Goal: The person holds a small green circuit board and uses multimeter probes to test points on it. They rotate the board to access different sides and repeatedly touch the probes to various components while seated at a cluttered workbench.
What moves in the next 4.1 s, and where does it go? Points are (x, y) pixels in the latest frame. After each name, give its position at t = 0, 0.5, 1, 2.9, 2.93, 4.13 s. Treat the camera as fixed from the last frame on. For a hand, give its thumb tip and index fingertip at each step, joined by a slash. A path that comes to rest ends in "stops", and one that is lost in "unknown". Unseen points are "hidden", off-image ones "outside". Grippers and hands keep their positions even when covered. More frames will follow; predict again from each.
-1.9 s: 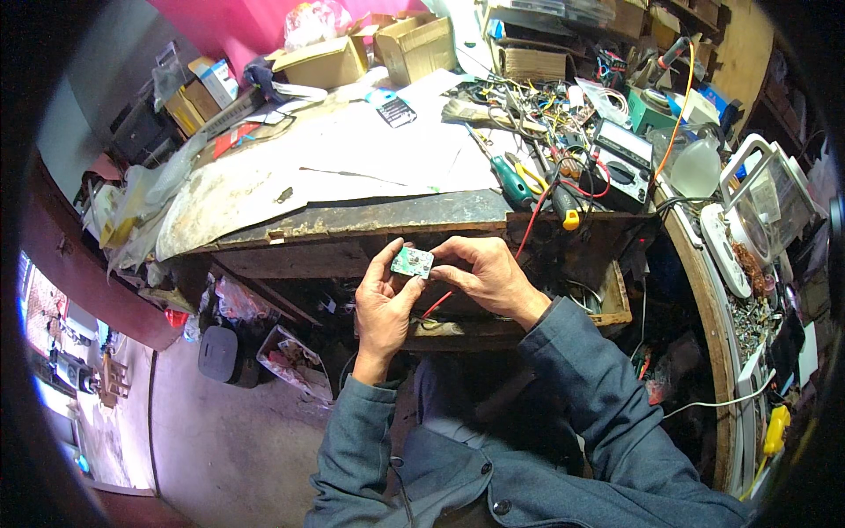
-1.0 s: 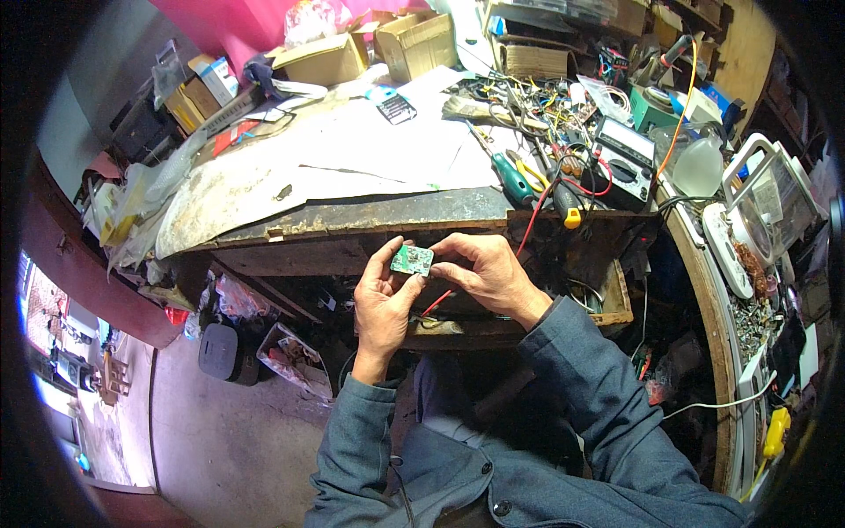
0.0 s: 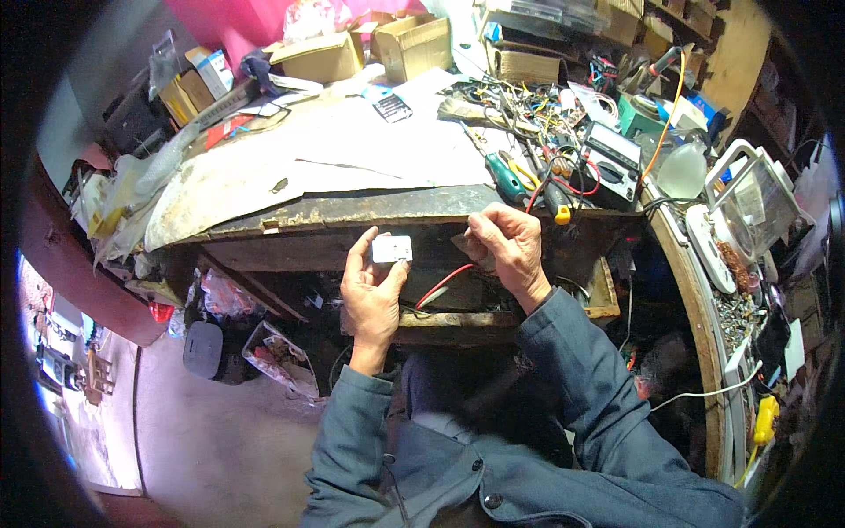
pair of red and black multimeter probes: (433, 293) (433, 293) (433, 293) (461, 287) (459, 288) (483, 225)
right hand: (472, 219)/(469, 233) (550, 279)/(552, 271) (508, 283)/(511, 280) (463, 285)/(466, 284) (460, 285)/(464, 284) (467, 225)/(460, 220)

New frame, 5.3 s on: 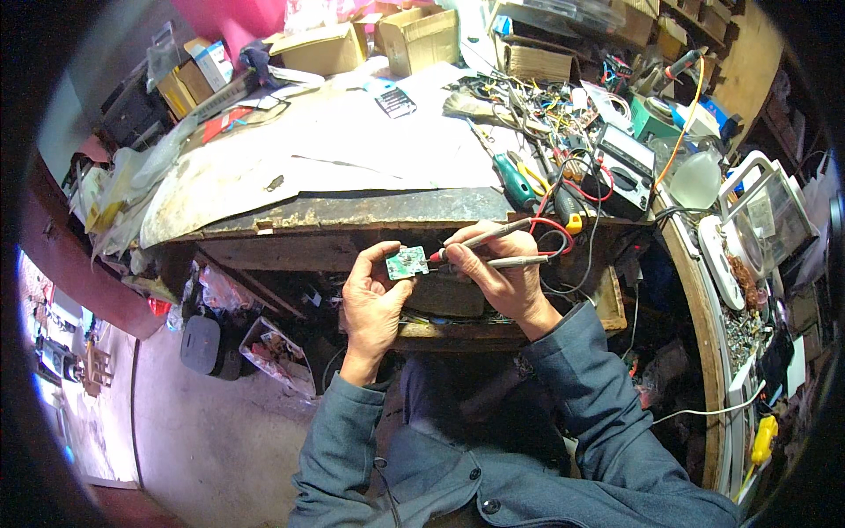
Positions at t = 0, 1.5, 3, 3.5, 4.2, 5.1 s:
pair of red and black multimeter probes: (486, 249) (476, 256) (612, 156) (626, 151) (618, 152) (658, 149)
right hand: (451, 248)/(451, 251) (439, 259)/(443, 253) (613, 169)/(622, 168) (617, 172)/(620, 162) (606, 173)/(614, 165) (640, 143)/(641, 171)

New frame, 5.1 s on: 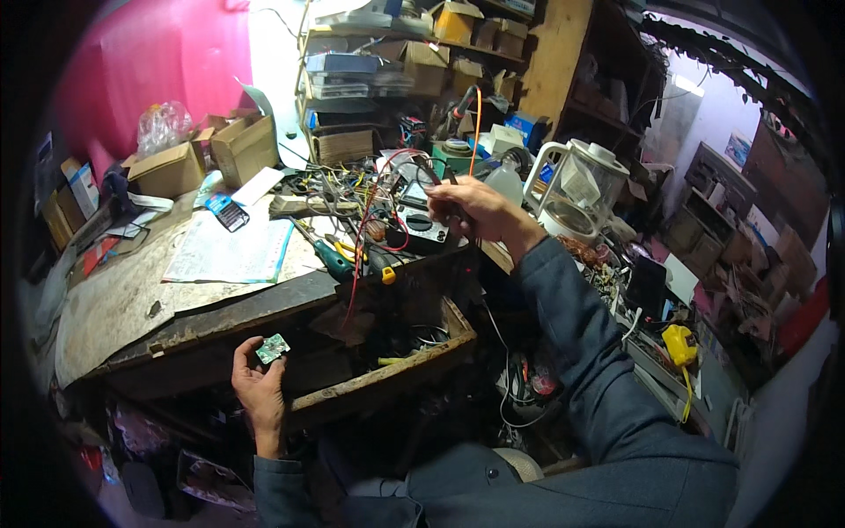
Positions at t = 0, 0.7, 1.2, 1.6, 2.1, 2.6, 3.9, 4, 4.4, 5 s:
pair of red and black multimeter probes: (442, 187) (313, 307) (314, 319) (323, 339) (309, 366) (308, 373) (316, 361) (316, 360) (318, 361) (319, 337)
right hand: (425, 190)/(434, 211) (300, 310)/(296, 304) (301, 328)/(295, 320) (295, 343)/(293, 333) (292, 366)/(283, 350) (293, 372)/(280, 356) (293, 361)/(282, 347) (292, 361)/(282, 347) (290, 361)/(283, 349) (293, 342)/(288, 328)

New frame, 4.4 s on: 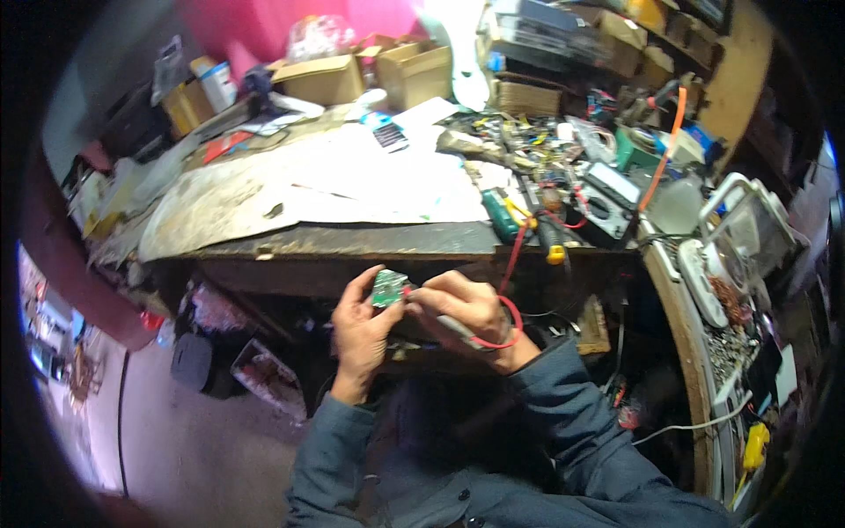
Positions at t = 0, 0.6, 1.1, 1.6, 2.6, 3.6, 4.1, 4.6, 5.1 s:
pair of red and black multimeter probes: (446, 319) (458, 296) (473, 270) (476, 268) (469, 271) (468, 280) (467, 284) (467, 284) (459, 282)
left hand: (401, 302)/(381, 266) (396, 296)/(378, 265) (370, 279)/(383, 270) (382, 289)/(390, 269) (416, 311)/(397, 270) (421, 314)/(400, 274) (421, 314)/(398, 275) (420, 315)/(396, 274) (413, 317)/(391, 275)
right hand: (415, 310)/(413, 296) (427, 292)/(427, 276) (447, 266)/(443, 250) (455, 260)/(447, 256) (447, 260)/(443, 263) (441, 270)/(441, 269) (438, 273)/(439, 275) (437, 276)/(437, 272) (428, 279)/(431, 276)

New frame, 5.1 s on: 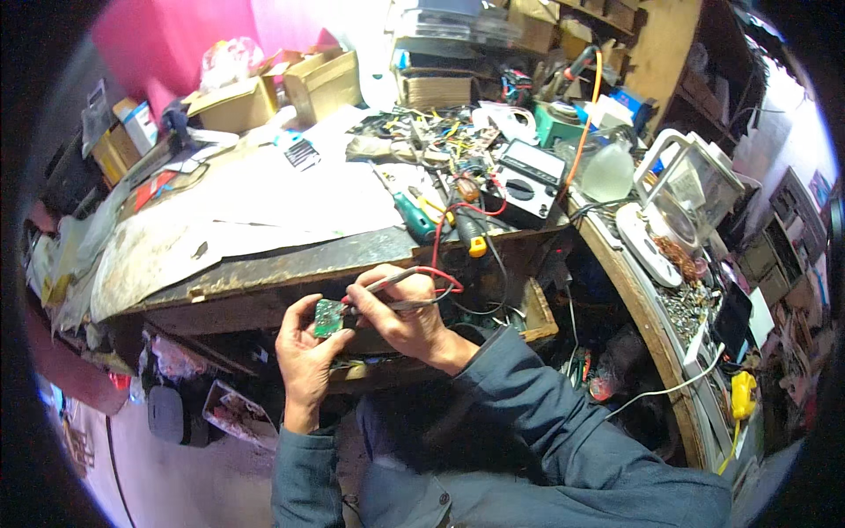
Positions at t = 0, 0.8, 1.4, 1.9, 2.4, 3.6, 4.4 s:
pair of red and black multimeter probes: (387, 293) (424, 256) (529, 174) (523, 168) (532, 154) (411, 276) (406, 284)
right hand: (355, 295)/(358, 291) (396, 268)/(403, 285) (524, 196)/(527, 183) (520, 191)/(515, 181) (523, 175)/(516, 170) (385, 278)/(380, 270) (379, 283)/(376, 283)

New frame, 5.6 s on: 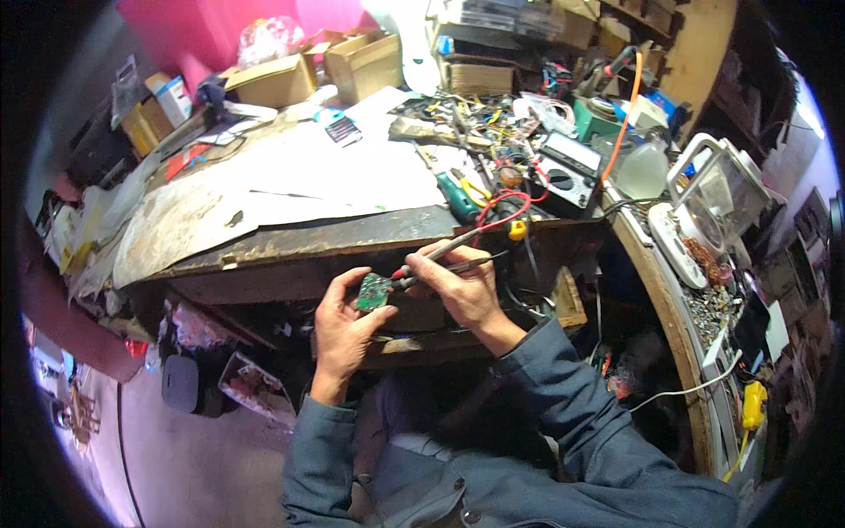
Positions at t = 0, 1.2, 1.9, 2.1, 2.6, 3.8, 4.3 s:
pair of red and black multimeter probes: (444, 259) (446, 270) (444, 277) (443, 277) (435, 283) stops
left hand: (394, 311)/(371, 270) (380, 294)/(365, 267) (382, 300)/(371, 269) stops
right hand: (417, 260)/(411, 262) (418, 274)/(419, 270) (408, 283)/(412, 276) (407, 284)/(412, 277) (403, 289)/(408, 284) stops

